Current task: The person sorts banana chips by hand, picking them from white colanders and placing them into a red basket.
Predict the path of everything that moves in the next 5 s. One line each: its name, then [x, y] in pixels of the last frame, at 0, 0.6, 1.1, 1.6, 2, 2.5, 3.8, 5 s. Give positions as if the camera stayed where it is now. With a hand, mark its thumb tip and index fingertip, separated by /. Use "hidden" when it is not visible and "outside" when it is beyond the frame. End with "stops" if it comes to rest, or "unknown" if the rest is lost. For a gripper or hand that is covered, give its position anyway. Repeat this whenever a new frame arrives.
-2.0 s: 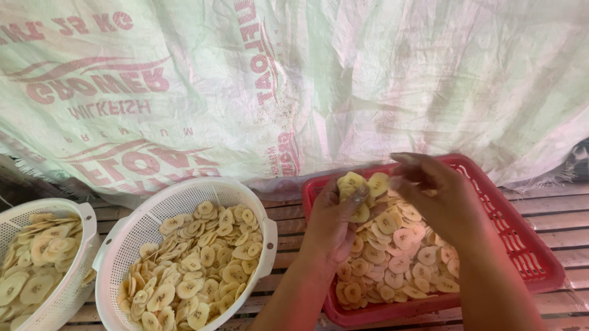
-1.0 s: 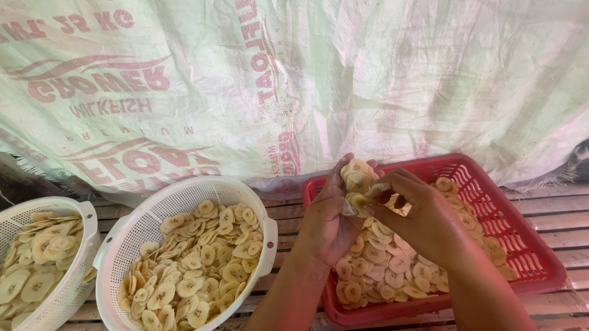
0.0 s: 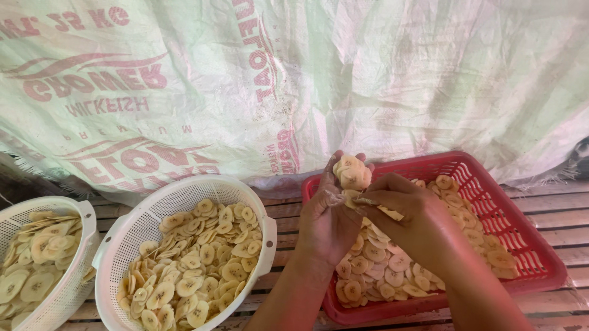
left hand: [338, 190]/[341, 151] [346, 200]/[341, 148] [355, 189]/[332, 149] [367, 189]/[338, 155] [364, 189]/[336, 152] [364, 193]/[335, 154] [342, 183]/[354, 161] [350, 188]/[359, 166]
right hand: [365, 212]/[360, 196] [399, 181]/[397, 172] [379, 195]/[376, 181] [388, 180]/[387, 169] [379, 194]/[377, 167] [407, 170]/[401, 150] [367, 201]/[364, 185] [372, 193]/[372, 174]

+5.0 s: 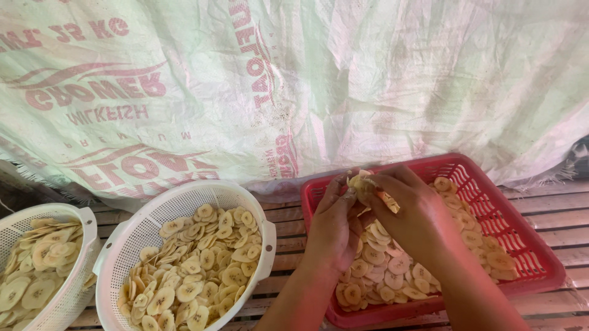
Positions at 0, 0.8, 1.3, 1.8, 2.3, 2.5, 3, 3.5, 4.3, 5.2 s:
bunch of banana slices: [361, 186] [364, 187] [364, 190] [374, 201] [365, 190] [361, 188] [362, 190] [372, 198] [360, 185] [372, 203]
left hand: [349, 191]/[358, 169] [350, 195]/[364, 174] [344, 190]/[357, 172] [355, 194]/[365, 181] [344, 189]/[355, 172] [349, 189]/[359, 174] [342, 187]/[350, 169] [356, 188]/[365, 175] [360, 196]/[352, 167] [366, 208]/[358, 172]
right hand: [371, 197]/[371, 177] [370, 199]/[368, 181] [402, 175]/[400, 164] [385, 195]/[385, 178] [406, 182]/[406, 176] [368, 200]/[362, 182] [428, 161]/[431, 151] [380, 190]/[379, 176] [378, 197]/[373, 184] [384, 194]/[385, 181]

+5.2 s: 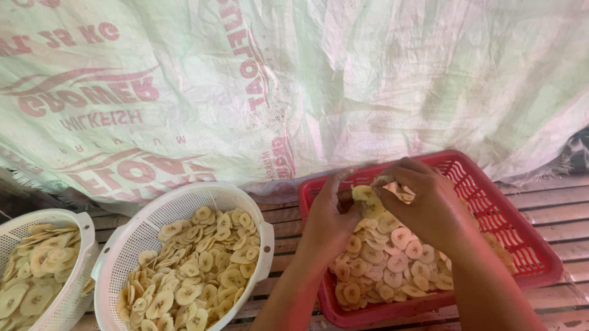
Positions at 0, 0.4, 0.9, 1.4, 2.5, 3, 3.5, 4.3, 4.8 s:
bunch of banana slices: [367, 200] [370, 201] [353, 183] [356, 183] [370, 203] [372, 202] hidden hidden hidden
left hand: [362, 205]/[353, 169] [361, 205]/[359, 170] [342, 184]/[339, 164] [345, 186]/[344, 166] [364, 199]/[360, 177] [363, 197]/[359, 176] [263, 217]/[264, 190] [188, 251]/[176, 234] [177, 251]/[171, 242]
right hand: [379, 191]/[380, 178] [383, 193]/[385, 183] [385, 191]/[381, 176] [404, 172]/[397, 166] [411, 188]/[404, 174] [386, 206]/[380, 178] [448, 172]/[443, 164] [437, 181]/[436, 166] [437, 181]/[433, 167]

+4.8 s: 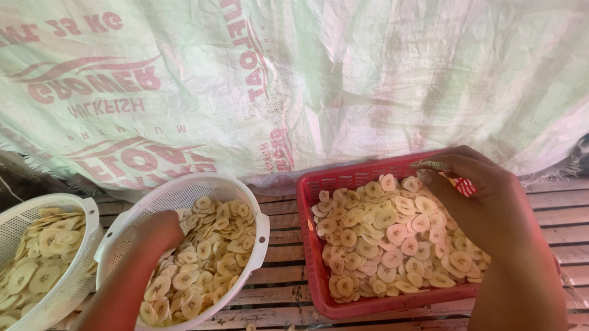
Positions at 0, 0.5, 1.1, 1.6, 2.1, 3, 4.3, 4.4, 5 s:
bunch of banana slices: hidden [178, 214] [340, 186] [331, 179] [342, 187] [358, 195] stops
left hand: [179, 240]/[173, 231] [172, 208]/[173, 206] [328, 185]/[338, 176] [319, 176]/[331, 168] [331, 178]/[343, 174] [348, 190]/[352, 180] [340, 189]/[342, 172] [341, 188]/[341, 171] [343, 188]/[336, 164]
right hand: [425, 178]/[422, 164] [414, 181]/[411, 169] [359, 194]/[362, 162] [408, 176]/[404, 163] [363, 192]/[355, 176] [370, 191]/[368, 167] [387, 179]/[389, 165] [361, 196]/[364, 173] [379, 186]/[369, 171]

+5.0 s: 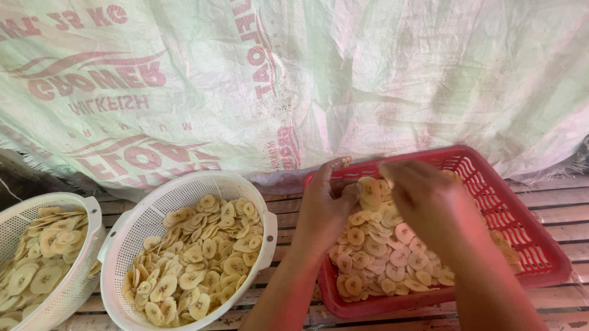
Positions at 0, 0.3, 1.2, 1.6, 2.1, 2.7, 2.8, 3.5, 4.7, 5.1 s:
bunch of banana slices: [369, 192] [370, 192] [354, 186] [346, 177] [369, 193] hidden hidden hidden hidden hidden
bunch of banana slices: hidden hidden hidden hidden hidden hidden hidden hidden [183, 187] [336, 167]
left hand: [358, 187]/[349, 162] [359, 181]/[352, 161] [372, 199]/[348, 148] [339, 170]/[329, 144] [324, 162]/[352, 156] [324, 166]/[330, 146] [331, 183]/[326, 156] [188, 238]/[178, 233] [174, 179]/[183, 176] [324, 164]/[330, 154]
right hand: [396, 185]/[385, 169] [401, 184]/[399, 162] [425, 175]/[421, 162] [432, 173]/[426, 164] [382, 193]/[381, 178] [381, 207]/[380, 177] [391, 196]/[392, 173] [413, 184]/[413, 164] [396, 195]/[393, 177] [373, 192]/[372, 171]

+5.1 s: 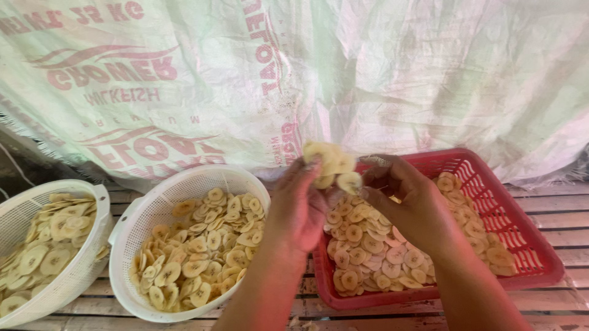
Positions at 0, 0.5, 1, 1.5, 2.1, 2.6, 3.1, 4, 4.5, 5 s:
bunch of banana slices: [330, 165] [338, 163] [351, 173] [347, 170] [338, 164] [340, 164] [348, 171] [354, 179] [371, 191] [375, 197]
left hand: [318, 162]/[325, 152] [332, 165]/[334, 147] [348, 172]/[358, 165] [334, 168]/[352, 161] [324, 176]/[329, 149] [336, 179]/[332, 149] [343, 179]/[343, 155] [358, 181]/[350, 164] [372, 205]/[375, 175] [369, 213]/[376, 173]
right hand: [366, 191]/[365, 170] [444, 169]/[451, 160] [367, 189]/[364, 170] [358, 211]/[351, 192] [328, 311]/[323, 298] [323, 314]/[313, 303] [353, 293]/[346, 287] [382, 175]/[376, 165] [379, 198]/[370, 186] [380, 198]/[370, 178]

